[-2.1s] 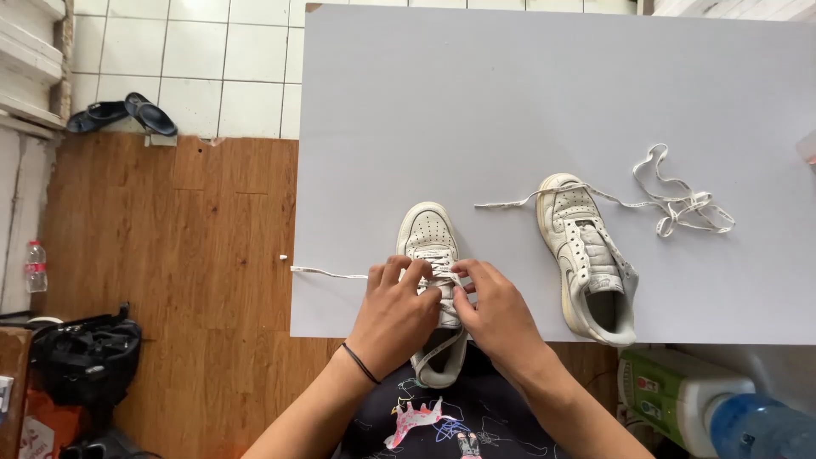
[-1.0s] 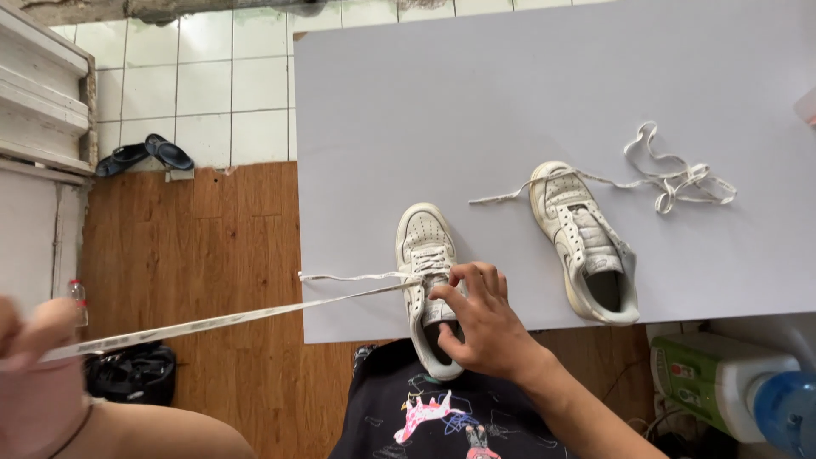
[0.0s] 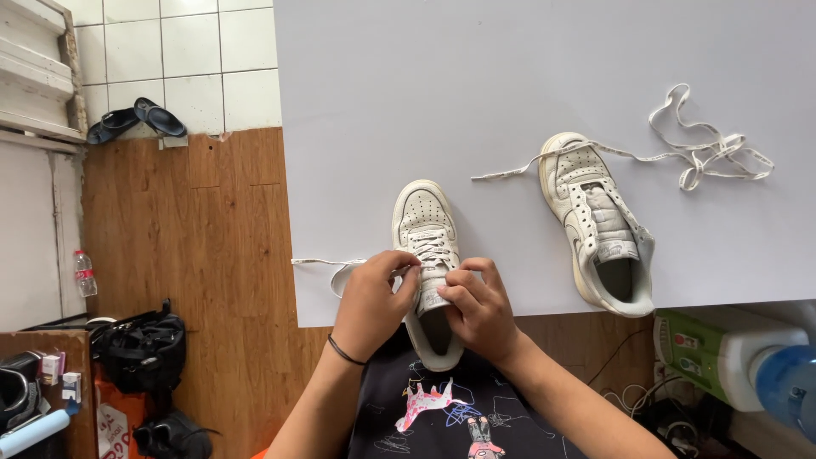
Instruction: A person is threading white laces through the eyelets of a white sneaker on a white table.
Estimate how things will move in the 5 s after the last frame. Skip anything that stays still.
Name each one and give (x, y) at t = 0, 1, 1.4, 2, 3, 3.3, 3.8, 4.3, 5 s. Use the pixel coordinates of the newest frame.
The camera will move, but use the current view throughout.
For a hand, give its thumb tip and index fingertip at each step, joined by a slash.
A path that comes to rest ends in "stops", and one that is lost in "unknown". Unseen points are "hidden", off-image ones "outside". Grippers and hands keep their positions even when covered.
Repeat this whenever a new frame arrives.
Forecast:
left hand: (419, 270)/(419, 265) (422, 272)/(420, 273) (422, 274)/(424, 274) (430, 269)/(424, 271) (402, 301)/(422, 292) (401, 294)/(424, 291) (408, 297)/(393, 286) (429, 313)/(401, 272) (410, 283)/(405, 263)
right hand: (441, 291)/(440, 292) (441, 295)/(440, 295) (446, 295)/(443, 295) (441, 295)/(438, 295) (446, 280)/(441, 269) (434, 274)/(435, 271) (699, 209)/(699, 206) outside (464, 266)/(469, 275)

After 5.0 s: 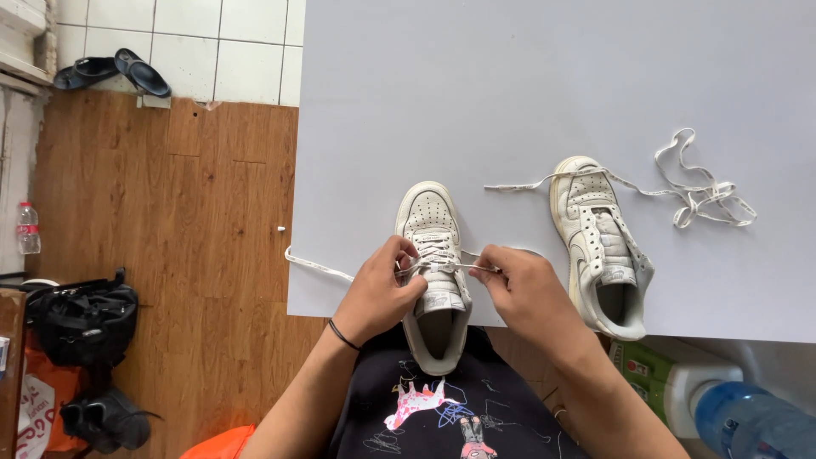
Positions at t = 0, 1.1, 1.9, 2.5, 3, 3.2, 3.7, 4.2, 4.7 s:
left hand: (419, 281)/(415, 260) (419, 277)/(417, 249) (429, 281)/(411, 259) (87, 410)/(88, 418) outside/(9, 332) (189, 288)/(197, 265) (436, 280)/(449, 268) (454, 277)/(449, 274) (453, 274)/(451, 265)
right hand: (477, 271)/(481, 281) (450, 267)/(455, 266) (478, 260)/(476, 275) (796, 403)/(777, 415) (719, 348)/(659, 350) (713, 262)/(672, 280) (476, 252)/(468, 242) (464, 256)/(470, 248) (459, 258)/(467, 255)

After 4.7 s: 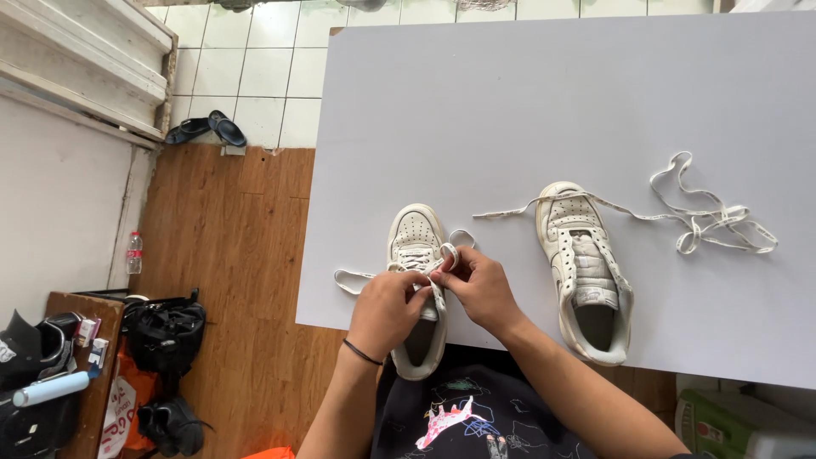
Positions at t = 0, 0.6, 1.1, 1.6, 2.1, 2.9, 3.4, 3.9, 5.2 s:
white sneaker: (417, 287) (417, 287) (415, 294) (397, 287) (399, 288) (391, 289) (376, 284) (386, 283) (383, 282)
white shoelace: (420, 264) (418, 266) (397, 273) (396, 273) (401, 275) (382, 274) (378, 266) (388, 265) (362, 260)
left hand: (427, 289)/(428, 281) (417, 299)/(415, 298) (193, 396)/(208, 402) (379, 324)/(372, 290) (387, 316)/(368, 328) (307, 373)/(312, 348) (338, 282)/(350, 266) (368, 279)/(372, 264) (378, 287)/(370, 265)
right hand: (434, 274)/(442, 272) (430, 290)/(437, 274) (435, 296)/(439, 276) (426, 286)/(427, 284) (435, 278)/(438, 265) (417, 296)/(418, 293) (390, 287)/(398, 301) (392, 295)/(394, 291) outside/(423, 456)

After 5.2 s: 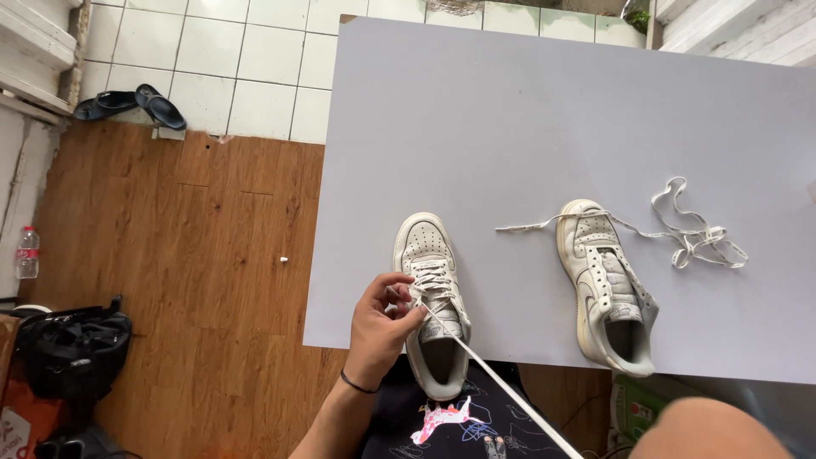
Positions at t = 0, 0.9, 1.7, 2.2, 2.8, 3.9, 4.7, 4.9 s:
left hand: (424, 308)/(415, 284) (426, 313)/(409, 283) (420, 312)/(421, 306) (441, 304)/(450, 316) (280, 328)/(301, 361) (422, 301)/(410, 271) (425, 307)/(416, 295) (423, 305)/(410, 304)
right hand: outside (450, 320)/(461, 318) (444, 313)/(443, 311) (459, 312)/(453, 298) (491, 279)/(493, 270) (433, 316)/(436, 309) (448, 325)/(462, 330) (524, 389)/(543, 399)

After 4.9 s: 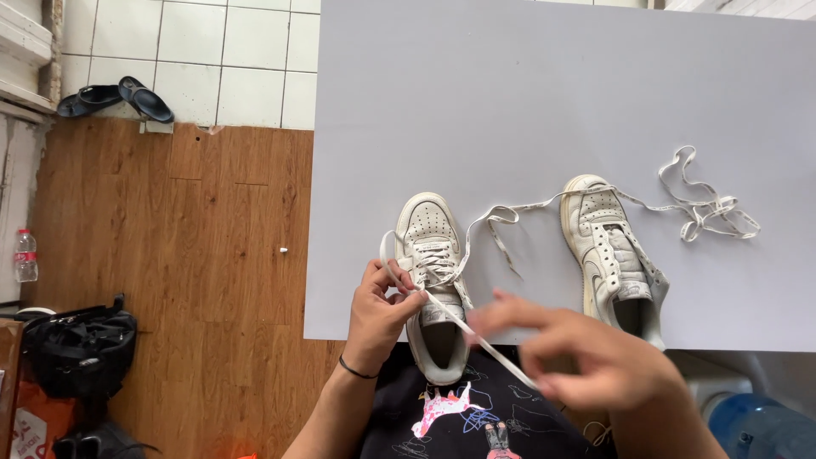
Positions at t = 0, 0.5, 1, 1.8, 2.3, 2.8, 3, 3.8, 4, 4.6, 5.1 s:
white shoelace: (432, 270) (433, 271) (435, 267) (438, 272) (436, 272) (442, 268) (455, 280) (437, 266) (438, 268) (441, 261) (442, 262)
left hand: (424, 294)/(410, 293) (421, 294)/(412, 284) (422, 294)/(415, 292) (418, 293)/(418, 291) (423, 294)/(415, 288) (439, 293)/(440, 274) (467, 307)/(464, 283) (393, 246)/(400, 255) (419, 259)/(420, 251) (452, 293)/(449, 288) (457, 291)/(456, 284)
right hand: (532, 381)/(552, 389) (617, 452)/(620, 439) (480, 283)/(467, 266) (582, 351)/(627, 369) (814, 425)/outside (471, 292)/(468, 280) (489, 290)/(482, 284) (623, 321)/(598, 326) (586, 260)/(585, 263) (462, 277)/(479, 267) (454, 280)/(477, 282)

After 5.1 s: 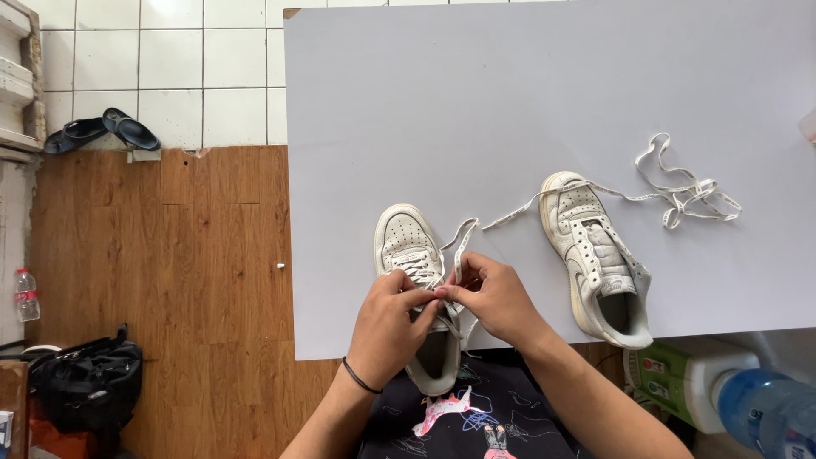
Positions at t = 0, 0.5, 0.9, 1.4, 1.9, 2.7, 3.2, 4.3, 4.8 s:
white shoelace: (422, 273) (414, 279) (414, 285) (410, 289) (412, 289) (406, 281) (407, 282) (427, 301) (437, 313)
left hand: (439, 301)/(438, 294) (280, 299)/(274, 295) (22, 404)/(47, 400) (55, 432)/(64, 437) (411, 325)/(393, 296) (386, 315)/(387, 314) (396, 313)/(396, 314) (404, 312)/(382, 286) (383, 309)/(375, 293)
right hand: (435, 291)/(458, 291) (437, 301)/(433, 292) (438, 303)/(441, 292) (431, 312)/(447, 298) (463, 323)/(456, 320) (410, 323)/(411, 320) (408, 318)/(409, 315) (615, 448)/(607, 440) (586, 431)/(589, 431)

